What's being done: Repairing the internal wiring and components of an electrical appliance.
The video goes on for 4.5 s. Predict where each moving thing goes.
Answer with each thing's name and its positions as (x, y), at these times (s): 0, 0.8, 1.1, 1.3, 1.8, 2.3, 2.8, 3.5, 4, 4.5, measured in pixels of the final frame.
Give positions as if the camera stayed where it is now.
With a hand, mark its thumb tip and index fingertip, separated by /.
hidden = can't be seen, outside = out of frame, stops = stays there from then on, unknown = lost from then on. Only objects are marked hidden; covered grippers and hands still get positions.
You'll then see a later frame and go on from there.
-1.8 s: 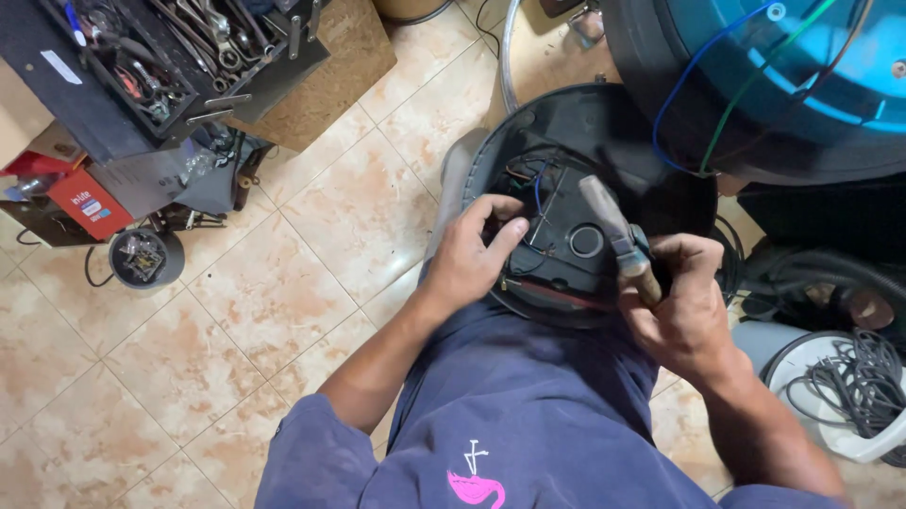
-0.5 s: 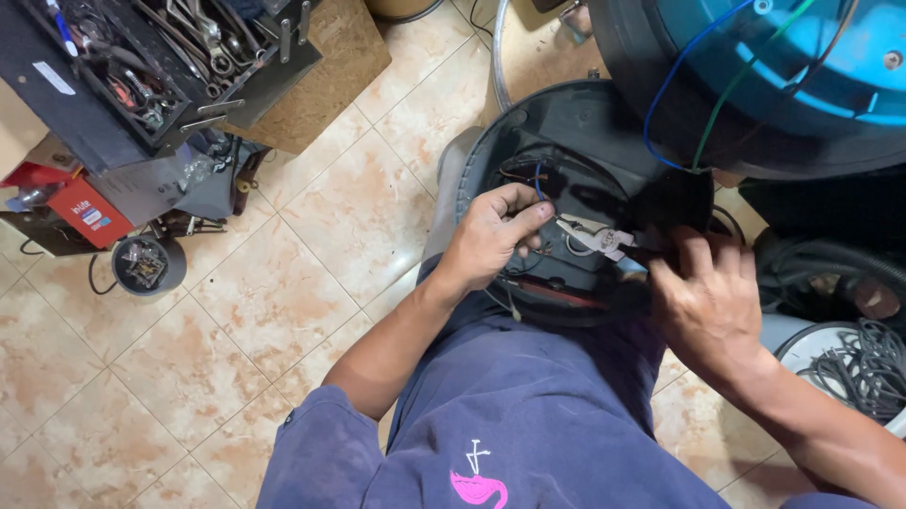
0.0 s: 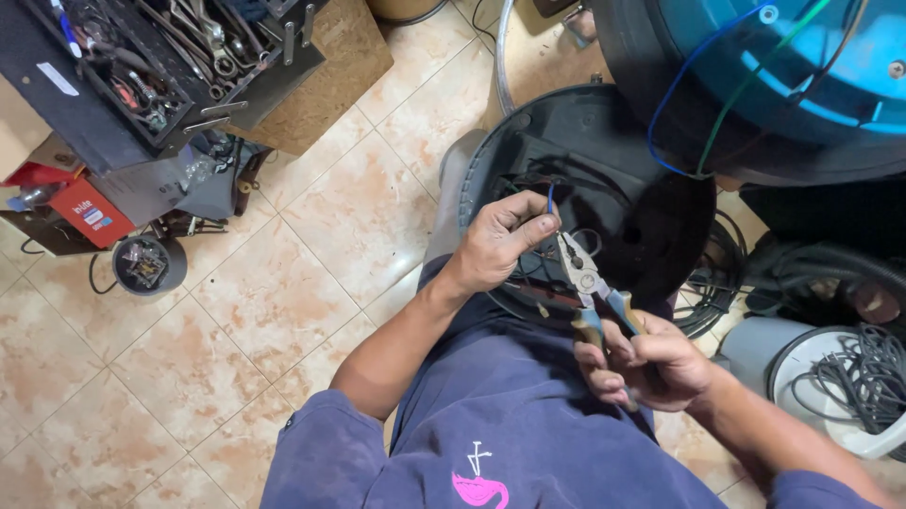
combination pliers: (596, 297) (611, 284) (609, 258) (610, 253) (620, 245) (613, 272) (619, 261) (548, 116) (513, 44) (514, 51)
blue and black wire with brass terminal: (552, 221) (535, 217) (535, 216) (533, 214) (537, 212) (542, 212) (530, 217) (506, 212) (509, 213) (515, 219)
left hand: (554, 219)/(561, 221) (539, 206)/(544, 207) (538, 203)/(541, 210) (537, 199)/(539, 208) (538, 202)/(540, 214) (545, 214)/(548, 224) (543, 222)/(537, 216) (506, 219)/(514, 201) (505, 221)/(503, 194) (526, 233)/(511, 211)
right hand: (631, 366)/(635, 354) (614, 329)/(616, 316) (619, 285)/(622, 259) (631, 276)/(629, 255) (644, 262)/(644, 234) (637, 322)/(609, 318) (617, 306)/(632, 321) (498, 30)/outside (542, 63)/(537, 29) (546, 60)/(538, 25)

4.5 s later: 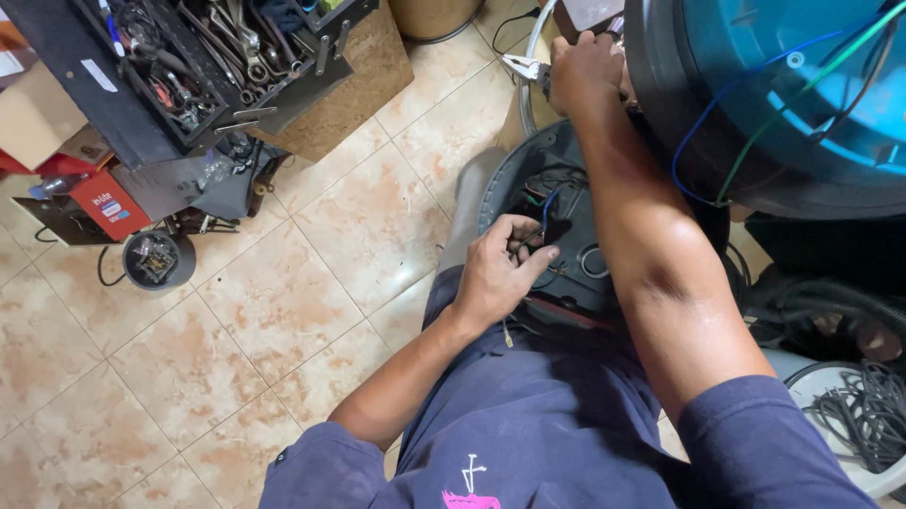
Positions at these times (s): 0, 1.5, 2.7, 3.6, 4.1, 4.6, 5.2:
combination pliers: (542, 75) (567, 75) stops
roll of black electrical tape: (595, 263) (595, 263) hidden (590, 262) (581, 263) (568, 270) (585, 265)
blue and black wire with brass terminal: (541, 239) (541, 238) (546, 232) (528, 224) (534, 232) (556, 232) (554, 231)
left hand: (551, 254)/(538, 231) (531, 241)/(542, 236) (544, 236)/(547, 234) (543, 246)/(531, 214) (531, 250)/(525, 232) (555, 266)/(562, 248) (570, 272)/(572, 249)
right hand: (572, 85)/(567, 51) (549, 232)/(552, 233) (553, 227)/(556, 221) (590, 271)/(589, 264) (593, 296)/(592, 282) (576, 302)/(571, 292) (588, 279)/(580, 252)

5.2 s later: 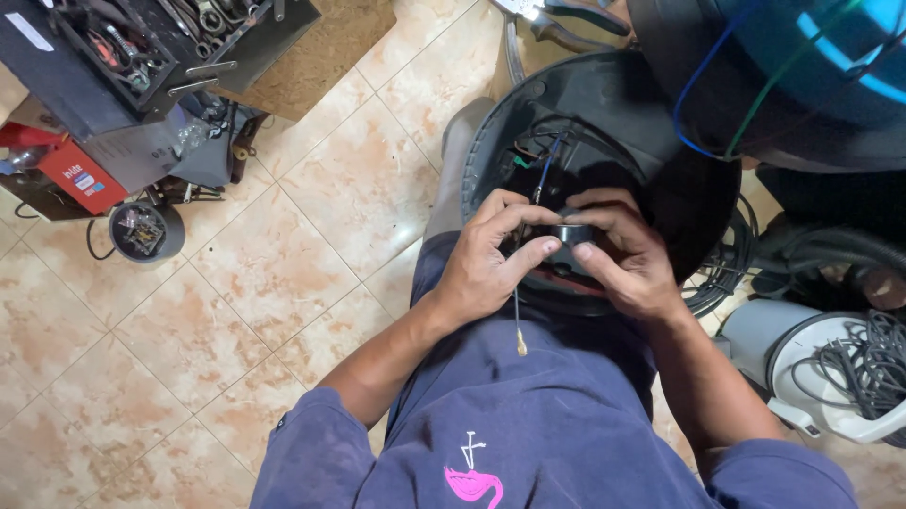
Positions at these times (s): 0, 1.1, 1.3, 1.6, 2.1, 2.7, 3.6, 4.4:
roll of black electrical tape: (572, 235) (551, 216) stops
right hand: (577, 248)/(568, 218) (571, 233)/(571, 228) (574, 231)/(571, 228) (570, 231)/(569, 229) (566, 235)/(571, 226) (565, 235)/(566, 235) (560, 235)/(562, 234) (576, 222)/(578, 223)

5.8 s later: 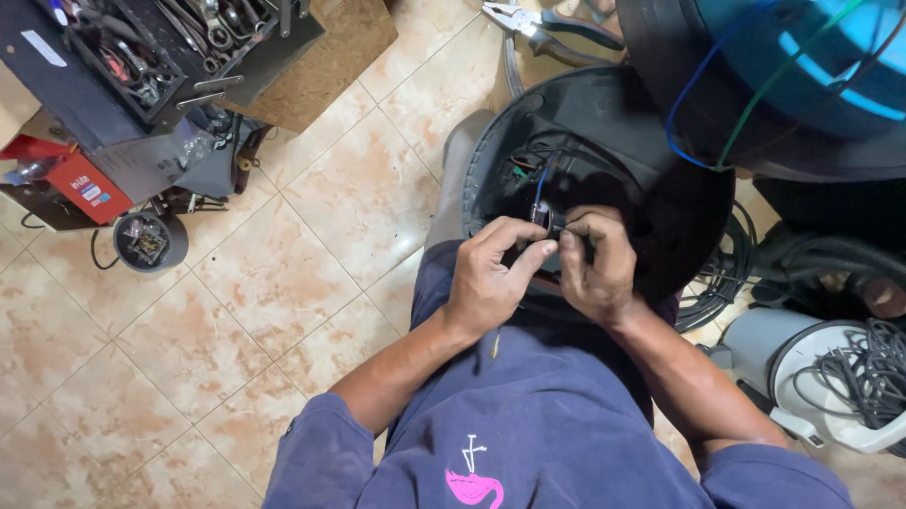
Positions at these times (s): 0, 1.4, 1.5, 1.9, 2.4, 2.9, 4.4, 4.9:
roll of black electrical tape: (546, 221) (554, 220) (556, 220) (564, 210) (568, 210) (572, 219) (535, 175) (546, 203)
left hand: (552, 245)/(547, 238) (523, 216)/(527, 213) (525, 217)/(530, 214) (530, 222)/(538, 218) (534, 218)/(535, 202) (529, 211)/(532, 200) (535, 209)/(536, 206) (515, 202)/(516, 210)
right hand: (571, 230)/(569, 227) (544, 207)/(543, 199) (545, 206)/(559, 189) (550, 199)/(572, 180) (547, 197)/(572, 173) (548, 212)/(565, 184) (549, 207)/(526, 182) (571, 201)/(556, 216)

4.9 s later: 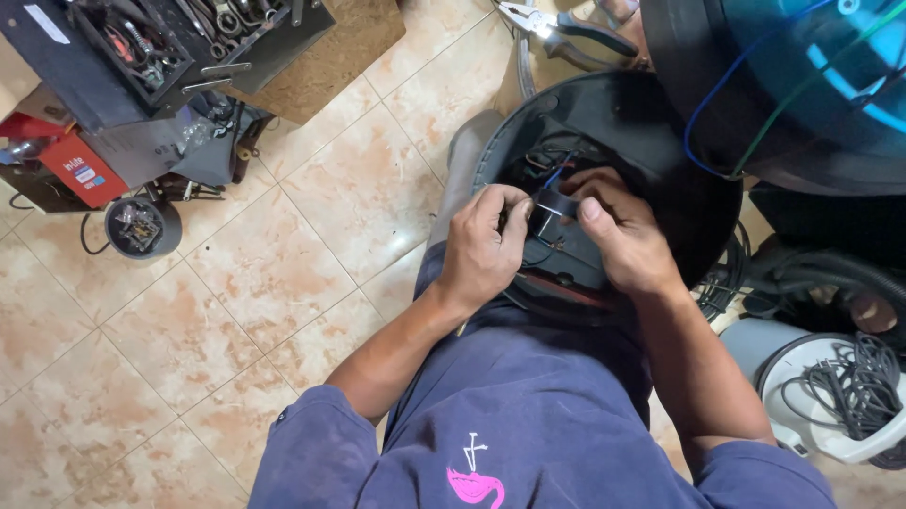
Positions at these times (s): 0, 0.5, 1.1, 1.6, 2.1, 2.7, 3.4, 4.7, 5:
roll of black electrical tape: (556, 204) (535, 187) (522, 175) (527, 185) (524, 215) (520, 217) (521, 193) (521, 220) (512, 216)
left hand: (528, 201)/(528, 209) (539, 210)/(539, 217) (533, 187)/(519, 202) (526, 214)/(523, 207) (529, 245)/(505, 212) (529, 247)/(526, 189) (525, 230)/(511, 160) (521, 243)/(507, 202) (514, 240)/(512, 185)
right hand: (584, 202)/(565, 217) (552, 203)/(552, 178) (547, 198)/(548, 194) (543, 195)/(547, 197) (544, 193)/(547, 189) (548, 200)/(545, 173) (534, 199)/(538, 194) (530, 191)/(534, 189) (530, 191)/(534, 191)

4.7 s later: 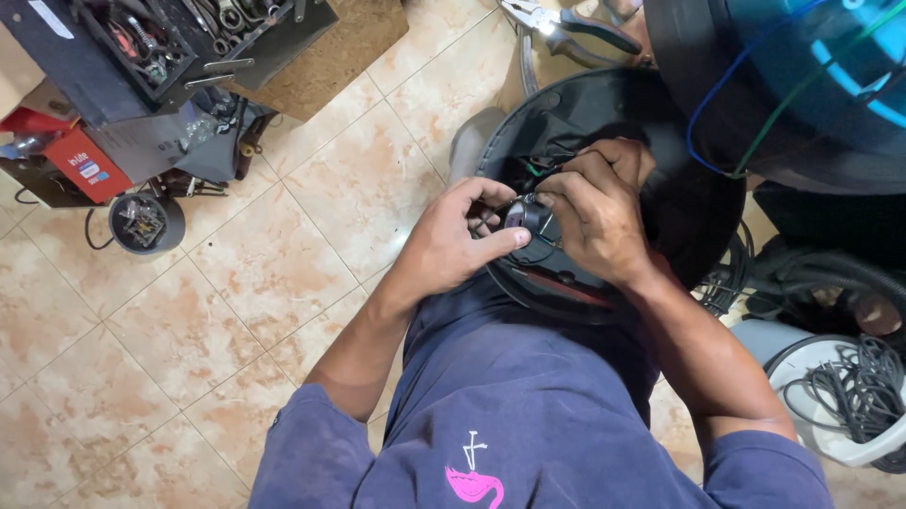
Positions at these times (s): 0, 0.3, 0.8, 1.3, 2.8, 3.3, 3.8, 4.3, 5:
roll of black electrical tape: (524, 218) (515, 213) (519, 180) (514, 180) (519, 186) (519, 210) (514, 176) (506, 179) (518, 187)
left hand: (524, 241)/(511, 199) (517, 238)/(515, 183) (511, 208)/(491, 162) (514, 193)/(515, 207) (507, 214)/(515, 207) (513, 236)/(490, 198) (518, 213)/(518, 197) (512, 180)/(507, 202) (508, 215)/(509, 209)
right hand: (533, 189)/(538, 187) (534, 189)/(537, 189) (542, 192)/(541, 195) (545, 198)/(529, 187) (525, 187)/(531, 184) (526, 196)/(534, 191) (523, 201)/(528, 197) (518, 200)/(522, 196) (537, 182)/(538, 183)

